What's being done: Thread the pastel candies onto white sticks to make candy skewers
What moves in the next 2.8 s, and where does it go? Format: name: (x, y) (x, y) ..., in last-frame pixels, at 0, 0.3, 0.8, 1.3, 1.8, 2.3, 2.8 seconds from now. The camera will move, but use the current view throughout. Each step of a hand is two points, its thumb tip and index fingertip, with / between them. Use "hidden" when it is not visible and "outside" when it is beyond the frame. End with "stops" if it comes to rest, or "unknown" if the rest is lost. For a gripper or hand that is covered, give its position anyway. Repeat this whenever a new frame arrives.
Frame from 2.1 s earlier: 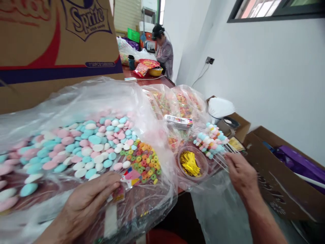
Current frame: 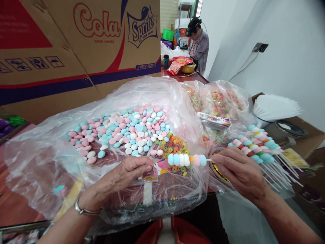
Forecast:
pastel candy skewer: (186, 160) (184, 163) (173, 150) (166, 153) (162, 159) (164, 174) (164, 177)
clear printed candy wrapper: (157, 166) (157, 166) (148, 159) (137, 169) stops
pair of blue candies: (173, 159) (171, 163) (166, 139) (167, 140) (169, 150) (174, 169) (181, 170)
left hand: (151, 167)/(150, 176) (151, 165)/(151, 174) (145, 153)/(147, 150) (165, 172)/(163, 182) (149, 176)/(151, 183) (146, 185)/(152, 182) (145, 186)/(148, 192)
right hand: (217, 164)/(210, 161) (215, 165)/(207, 164) (188, 170)/(187, 182) (160, 178)/(155, 181) (181, 158)/(179, 153) (173, 175)/(168, 170) (180, 174)/(176, 173)

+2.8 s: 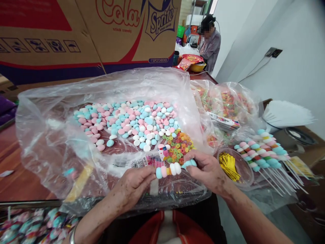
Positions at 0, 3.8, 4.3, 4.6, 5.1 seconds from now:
pastel candy skewer: (173, 169) hidden hidden hidden (114, 1)
pair of blue candies: (190, 164) hidden hidden hidden (156, 141)
right hand: (189, 168)/(185, 166) (182, 146)/(176, 146) (180, 145)/(175, 149) (176, 145)/(172, 145) (174, 52)/(179, 51)

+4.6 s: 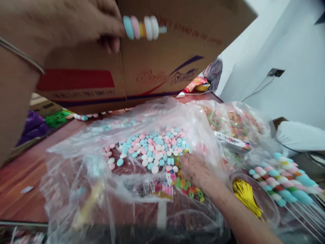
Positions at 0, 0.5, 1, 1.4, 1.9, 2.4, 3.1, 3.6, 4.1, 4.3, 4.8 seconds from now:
pastel candy skewer: hidden (143, 60) (142, 62) (143, 64) (143, 65) (144, 64) (153, 64) (158, 70) (165, 139) (163, 148) (167, 151)
orange gummy ring: hidden (188, 86) (167, 65) (167, 67) (165, 68) (161, 66) (169, 62) (173, 67) (177, 134) (172, 141) (174, 146)
pair of blue candies: hidden (167, 162) (167, 162) (167, 162) (167, 162) (167, 162) (167, 162) (172, 154) (176, 147) (178, 144) (178, 142)
right hand: (186, 166)/(182, 166) (185, 89)/(189, 87) (163, 69)/(169, 66) (164, 70)/(170, 69) (161, 69)/(168, 68) (162, 68)/(165, 65) (174, 62)/(171, 64) (169, 162)/(162, 162) (172, 164)/(168, 165) (177, 148)/(173, 145) (180, 140)/(180, 134)

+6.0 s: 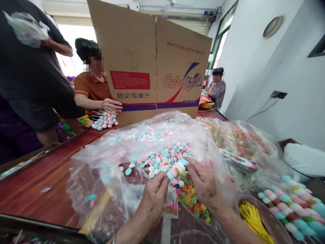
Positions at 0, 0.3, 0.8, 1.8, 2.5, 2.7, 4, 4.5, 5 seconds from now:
pastel candy skewer: (177, 169) (180, 167) (182, 170) (200, 154) (200, 165) (200, 167) hidden (198, 205) (195, 212)
clear printed candy wrapper: (161, 197) (161, 197) (161, 197) (161, 197) (180, 193) (183, 186) (184, 204) (183, 203) (183, 208)
orange gummy ring: hidden hidden hidden (199, 148) (198, 159) (198, 162) hidden hidden hidden
pair of blue candies: (184, 161) (186, 158) (189, 161) (201, 144) (198, 154) (197, 156) hidden hidden hidden
left hand: (170, 178)/(167, 190) (173, 179)/(171, 193) (176, 184)/(174, 195) (177, 187)/(175, 180) (176, 191)/(173, 198) (177, 190)/(172, 199) (179, 204)/(172, 214) (179, 205)/(173, 214) (183, 216)/(183, 219)
right hand: (188, 166)/(183, 157) (190, 162)/(188, 149) (192, 166)/(185, 155) (206, 182)/(203, 189) (212, 192)/(208, 198) (214, 194)/(210, 200) unknown

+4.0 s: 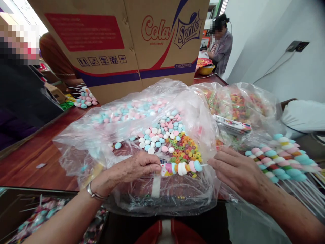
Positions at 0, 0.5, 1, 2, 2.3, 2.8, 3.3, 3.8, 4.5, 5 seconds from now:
pastel candy skewer: hidden (180, 168) (178, 173) (178, 173) (177, 161) (175, 165) (172, 162) stops
clear printed candy wrapper: (164, 168) (163, 167) (162, 172) (157, 145) (156, 139) (158, 146) (158, 141) (162, 143) (157, 149) (158, 144)
left hand: (162, 168)/(156, 176) (162, 169)/(157, 176) (165, 177)/(167, 179) (184, 165)/(191, 153) (145, 140)/(137, 137) (163, 135)/(163, 137) (168, 134)/(165, 136) (173, 143)/(174, 146) (160, 136)/(158, 141) (167, 137)/(162, 141)

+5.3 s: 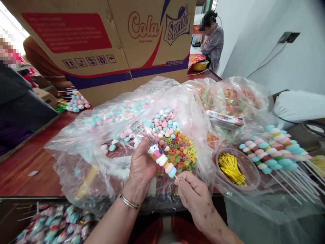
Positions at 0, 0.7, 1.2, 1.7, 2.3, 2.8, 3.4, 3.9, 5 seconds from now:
clear printed candy wrapper: (148, 141) (154, 144) (158, 145) (157, 146) (159, 152) (157, 147) (159, 145) stops
left hand: (150, 135)/(152, 138) (163, 141)/(163, 146) (149, 134)/(160, 135) (163, 138)/(160, 145) (155, 134)/(156, 135) (161, 134)/(156, 140) (166, 137)/(162, 139) (160, 139)/(166, 138) (158, 140)/(166, 143)
right hand: (178, 179)/(178, 188) (183, 182)/(178, 184) (184, 177)/(182, 186) (180, 180)/(176, 186) (181, 180)/(177, 186) (180, 179)/(180, 188) (177, 179)/(177, 184) (178, 177)/(175, 189) (181, 181)/(178, 189)

